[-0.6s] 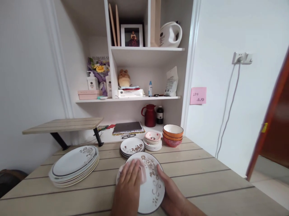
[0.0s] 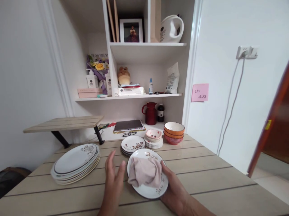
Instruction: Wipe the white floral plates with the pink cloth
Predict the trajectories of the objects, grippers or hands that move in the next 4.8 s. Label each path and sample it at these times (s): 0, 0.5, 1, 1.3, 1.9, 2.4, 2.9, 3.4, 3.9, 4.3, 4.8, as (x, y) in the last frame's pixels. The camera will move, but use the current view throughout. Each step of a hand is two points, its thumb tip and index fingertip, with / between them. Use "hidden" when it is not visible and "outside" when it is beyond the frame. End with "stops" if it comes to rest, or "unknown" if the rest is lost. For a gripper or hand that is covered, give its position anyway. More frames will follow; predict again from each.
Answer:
white floral plate: (148, 174) (144, 183) (141, 178) (140, 178) (140, 184) (140, 187) (129, 175) (129, 174) (143, 186) (143, 191) (134, 178)
pink cloth: (144, 172) (144, 188) (141, 183) (133, 193) (136, 163) (133, 159) (146, 162) (172, 149) (152, 159) (133, 171) (146, 163)
left hand: (122, 161)/(116, 151) (134, 169)/(144, 171) (132, 171)/(137, 170) (130, 171)/(141, 169) (133, 177)/(136, 165) (136, 186)/(136, 169) (125, 174)/(126, 166) (127, 173)/(128, 166) (135, 180)/(138, 169) (138, 192)/(138, 173) (130, 177)/(130, 166)
right hand: (160, 160)/(145, 163) (156, 161)/(141, 170) (166, 156)/(168, 143) (136, 204)/(130, 184) (141, 167)/(135, 160) (140, 168)/(131, 164) (151, 168)/(147, 161) (180, 145)/(174, 141) (153, 162)/(150, 154) (140, 178)/(129, 173) (149, 168)/(143, 163)

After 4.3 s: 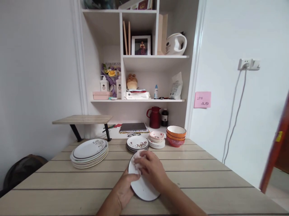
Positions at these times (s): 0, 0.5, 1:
white floral plate: (145, 178) (138, 168) (148, 178)
pink cloth: (138, 161) (148, 157) (149, 156)
left hand: (141, 176)/(141, 164) (135, 165)/(135, 158) (142, 170)/(143, 164)
right hand: (143, 168)/(134, 162) (152, 161)/(146, 156) (151, 160)/(146, 153)

